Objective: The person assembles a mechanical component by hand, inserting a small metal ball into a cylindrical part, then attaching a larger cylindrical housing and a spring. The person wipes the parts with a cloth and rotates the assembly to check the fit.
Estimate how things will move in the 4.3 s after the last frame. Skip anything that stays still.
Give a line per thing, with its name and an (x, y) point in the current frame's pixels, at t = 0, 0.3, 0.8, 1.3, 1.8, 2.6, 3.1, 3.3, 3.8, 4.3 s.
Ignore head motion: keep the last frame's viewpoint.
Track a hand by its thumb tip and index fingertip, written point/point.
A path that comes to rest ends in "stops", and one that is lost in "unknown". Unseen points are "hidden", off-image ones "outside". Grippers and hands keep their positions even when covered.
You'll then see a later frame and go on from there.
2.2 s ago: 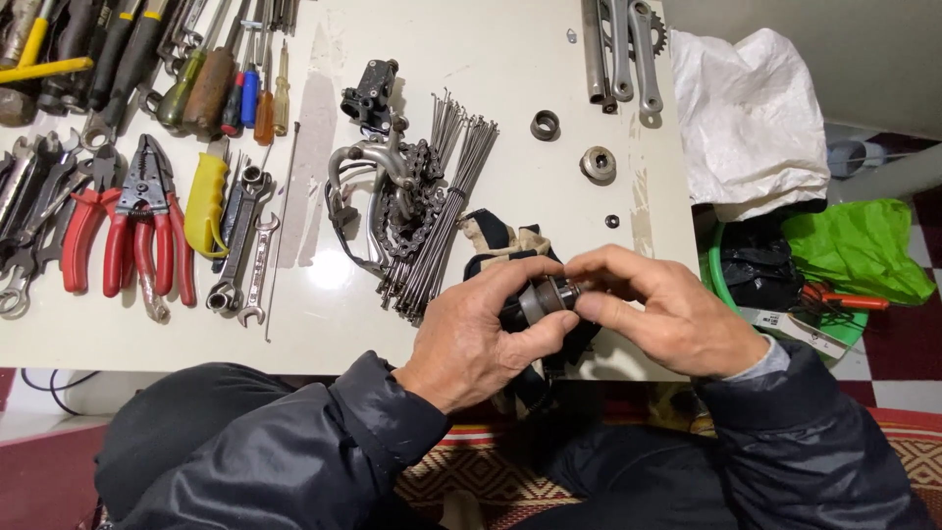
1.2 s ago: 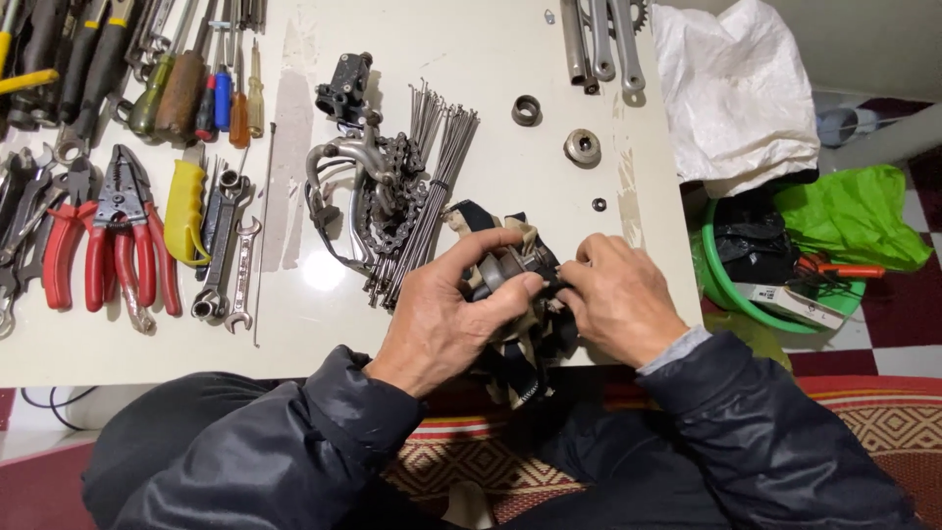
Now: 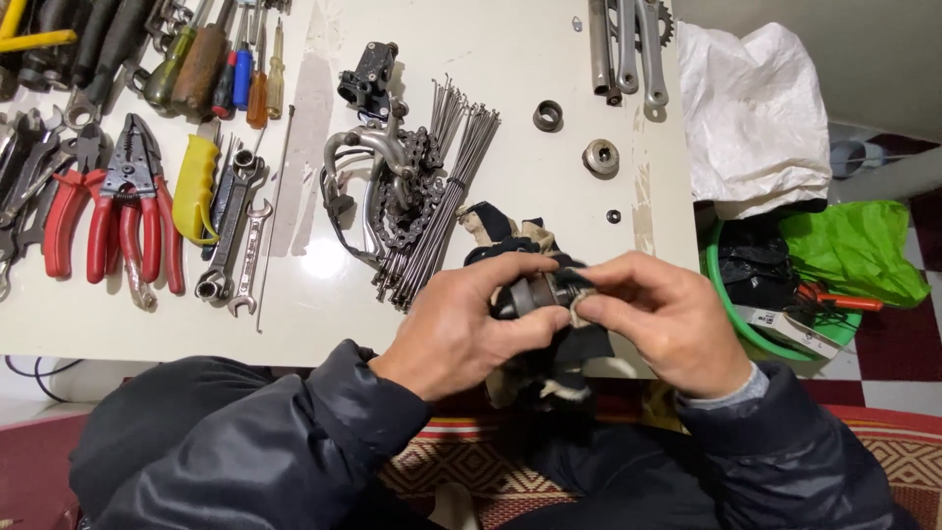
dark metal axle spindle: (527, 296) (534, 301) (527, 300) (529, 295) (539, 307) (525, 300) (535, 301) (529, 295) (535, 304) (521, 263)
black and beige striped cloth: (559, 347) (567, 354) (564, 358) (565, 356) (572, 363) (563, 359) (596, 328) (578, 344) (569, 355) (555, 315)
left hand: (563, 314)/(555, 261) (570, 321)/(565, 271) (563, 316)/(560, 278) (567, 313)/(557, 271) (561, 332)/(561, 272) (561, 314)/(558, 286) (567, 321)/(559, 269) (567, 312)/(561, 270) (574, 323)/(565, 269) (549, 263)/(537, 235)
right hand: (583, 301)/(584, 273) (583, 304)/(578, 287) (580, 311)/(577, 296) (580, 297)/(576, 277) (573, 296)/(568, 292) (580, 312)/(580, 301) (632, 268)/(630, 257) (600, 312)/(597, 286) (586, 310)/(580, 287) (596, 280)/(589, 240)

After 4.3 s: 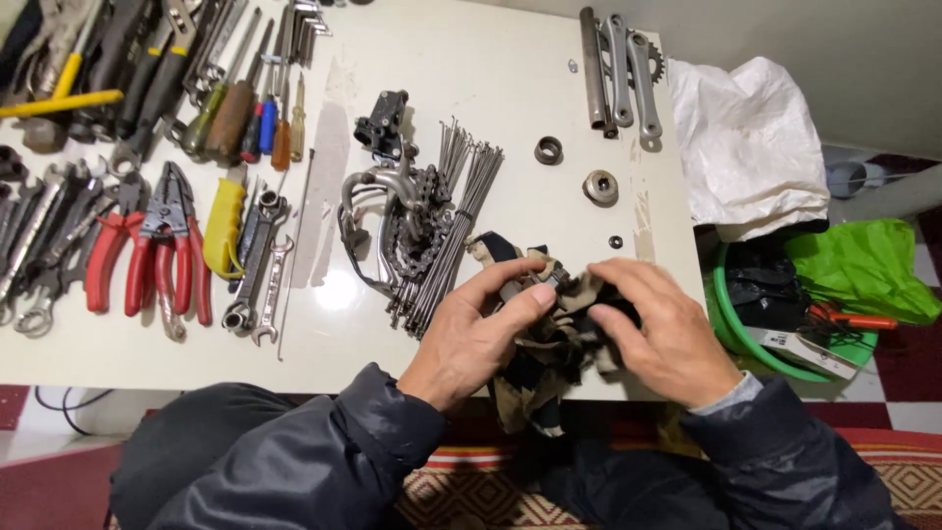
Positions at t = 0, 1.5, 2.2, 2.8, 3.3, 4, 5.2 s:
dark metal axle spindle: (523, 290) (558, 331) (559, 355) (553, 341) (512, 286) (492, 272) (514, 271)
black and beige striped cloth: (556, 339) (545, 320) stops
steel bearing ring: (548, 150) (548, 150) (548, 150) (548, 150) (548, 150) (538, 157) (596, 199)
left hand: (549, 290)/(538, 263) (562, 361)/(565, 288) (570, 378)/(571, 349) (543, 353)/(548, 341) (485, 307)/(501, 298) (469, 295)/(485, 287) (490, 296)/(504, 286)
right hand: (596, 305)/(588, 267) (607, 352)/(581, 347) (595, 367)/(578, 363) (589, 330)/(558, 328) (567, 172)/(580, 140) (540, 162)/(537, 144) (612, 223)/(598, 171)

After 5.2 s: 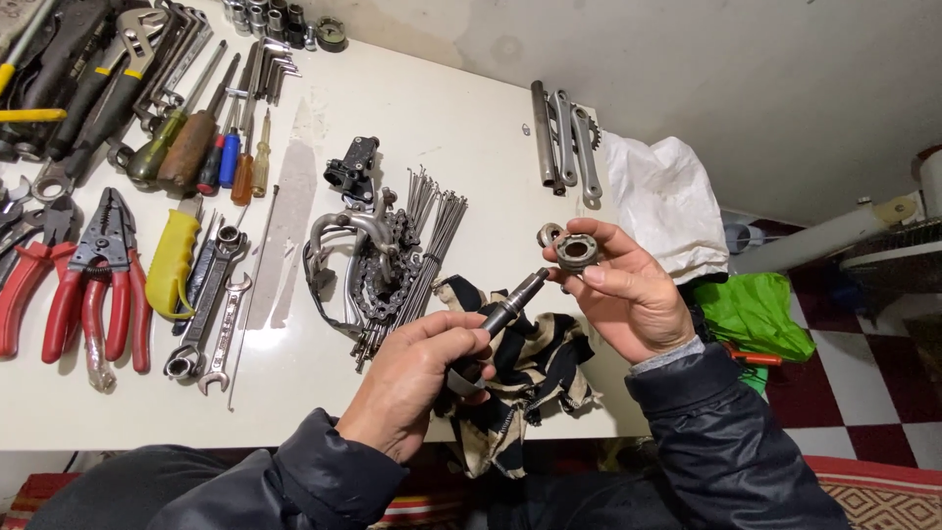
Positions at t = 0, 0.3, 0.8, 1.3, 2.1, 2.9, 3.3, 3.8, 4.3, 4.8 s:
steel bearing ring: (577, 252) (573, 262) (554, 274) (554, 293) (542, 293) stops
steel bearing ring: hidden hidden hidden hidden hidden (559, 239) (556, 239) (560, 242) (567, 254) (561, 273)
silver round metal cap: (551, 234) (551, 234) (551, 234) (551, 234) (553, 233) (586, 249) hidden hidden hidden (595, 258)
right hand: (588, 273)/(573, 226) (584, 281)/(573, 241) (566, 295)/(547, 247) (538, 309)/(546, 282) (540, 245)/(554, 209) (567, 261)/(584, 228) (556, 246)/(548, 224) (562, 262)/(559, 224) (561, 277)/(564, 240) (562, 291)/(553, 258)

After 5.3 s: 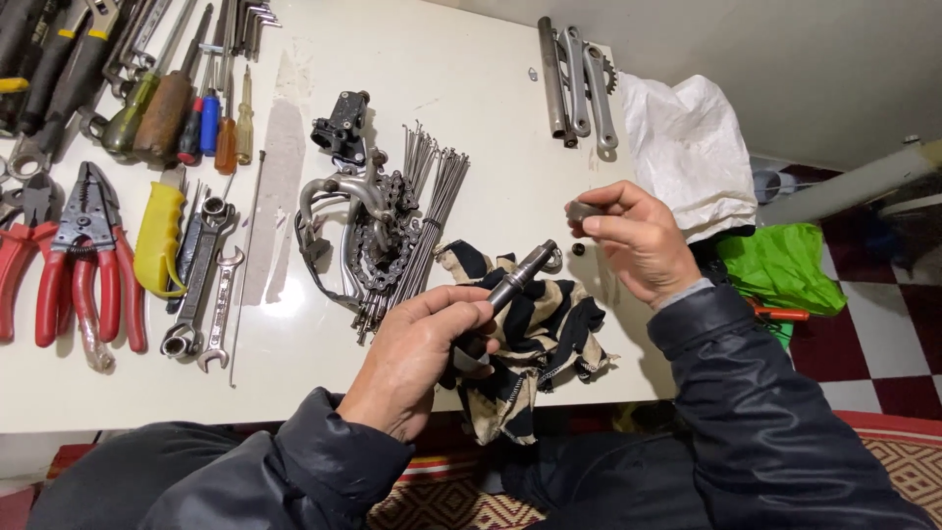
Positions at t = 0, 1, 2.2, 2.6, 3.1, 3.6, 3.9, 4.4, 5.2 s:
dark metal axle spindle: (505, 291) (501, 308) (496, 301) (500, 307) (498, 317) (498, 314) (499, 303) (499, 304) (512, 311)
steel bearing ring: (552, 261) hidden (558, 236) (571, 261) (542, 291) (539, 288) (534, 276) (535, 281) (547, 289)
steel bearing ring: (580, 213) (517, 294) (510, 288) (515, 295) (522, 302) (519, 299) (513, 288) (515, 292) (527, 300)
silver round metal cap: (603, 222) (603, 222) (603, 222) (603, 222) (603, 222) (603, 222) (603, 222) (613, 218) (646, 258)
left hand: (485, 309)/(496, 305) (490, 314)/(501, 313) (483, 306)/(493, 306) (487, 311)/(496, 309) (498, 320)/(502, 316) (498, 320)/(499, 313) (490, 306)/(495, 301) (491, 311)/(498, 314) (506, 319)/(506, 314)
right hand: (588, 225)/(585, 202) (527, 325)/(509, 247) (562, 258)/(553, 217) (580, 289)/(561, 230) (556, 310)/(529, 259) (557, 283)/(532, 256) (615, 223)/(618, 203) (588, 226)/(604, 194) (606, 272)/(582, 214)

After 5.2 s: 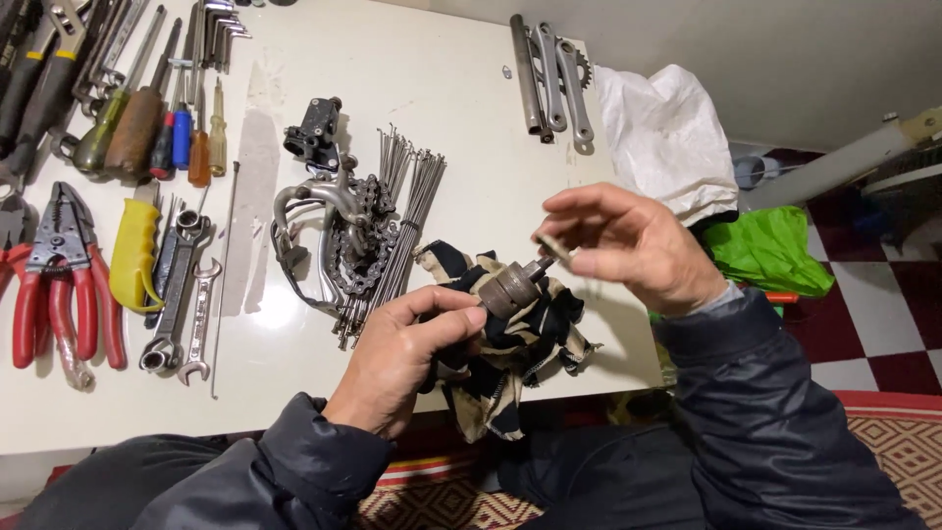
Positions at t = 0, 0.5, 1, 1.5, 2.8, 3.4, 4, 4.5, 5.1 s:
dark metal axle spindle: (484, 309) (481, 314) (475, 331) (476, 331) (483, 322) stops
steel bearing ring: (517, 286) (514, 293) (510, 313) (503, 305) (512, 306) stops
steel bearing ring: (499, 297) (497, 303) (496, 320) (491, 315) (498, 313) stops
silver round metal cap: (553, 249) (538, 278) (541, 303) (533, 295) stops
small black nut: hidden hidden hidden (563, 243) (569, 279) (558, 276) stops
left hand: (478, 318)/(479, 312) (482, 323)/(479, 318) (485, 340)/(481, 323) (478, 334)/(474, 325) (487, 335)/(481, 325) (487, 332)/(479, 323) (487, 331)/(477, 323) (498, 330)/(482, 315) (496, 329)/(481, 314)
right hand: (574, 265)/(549, 209) (550, 301)/(533, 222) (604, 309)/(557, 216) (561, 254)/(564, 234) (577, 283)/(562, 266) (566, 275)/(551, 265) (558, 269)/(561, 281) (558, 250)/(571, 299) (574, 287)/(549, 262)

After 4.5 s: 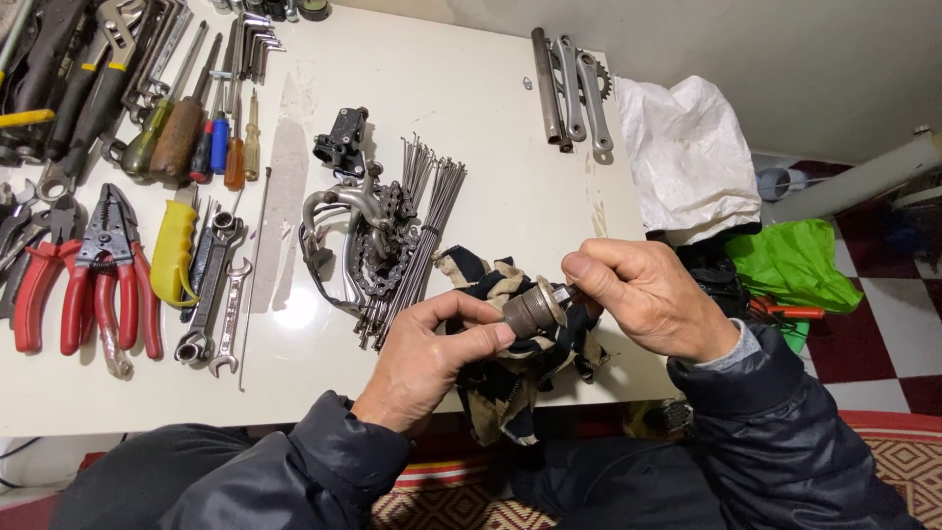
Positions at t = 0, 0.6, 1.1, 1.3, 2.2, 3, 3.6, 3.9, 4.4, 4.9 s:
dark metal axle spindle: (502, 325) (503, 323) (503, 322) (501, 322) (491, 312) (502, 320) (517, 335) (494, 333) (492, 339) (488, 343)
black and beige striped cloth: (525, 355) (525, 355) (525, 355) (525, 355) (525, 342) (572, 302) (548, 321) (542, 341) (543, 348) (543, 351)
steel bearing ring: (533, 309) (534, 306) (533, 305) (531, 306) (520, 294) (532, 302) (548, 322) (531, 314) stops
steel bearing ring: (518, 317) (519, 315) (519, 314) (517, 314) (507, 303) (518, 311) (533, 329) (519, 318) stops
silver round metal cap: (551, 300) (551, 298) (551, 298) (549, 297) (536, 285) (550, 295) (561, 313) hidden hidden hidden
small black nut: (575, 289) (577, 285) (573, 283) (570, 285) (560, 268) (572, 275) hidden hidden hidden hidden
left hand: (514, 332)/(499, 317) (513, 331)/(499, 316) (510, 330)/(494, 316) (513, 330)/(497, 316) (499, 321)/(485, 310) (504, 324)/(501, 322) (515, 341)/(512, 336) (512, 339)/(506, 332) (514, 340)/(505, 328) (517, 345)/(508, 338)
right hand: (574, 255)/(586, 304) (589, 291)/(565, 266) (584, 290)/(561, 255) (575, 278)/(562, 283) (579, 248)/(567, 283) (665, 272)/(657, 274) (601, 304)/(589, 280) (577, 290)/(572, 298) (582, 307)/(575, 292) (583, 310)/(575, 297)

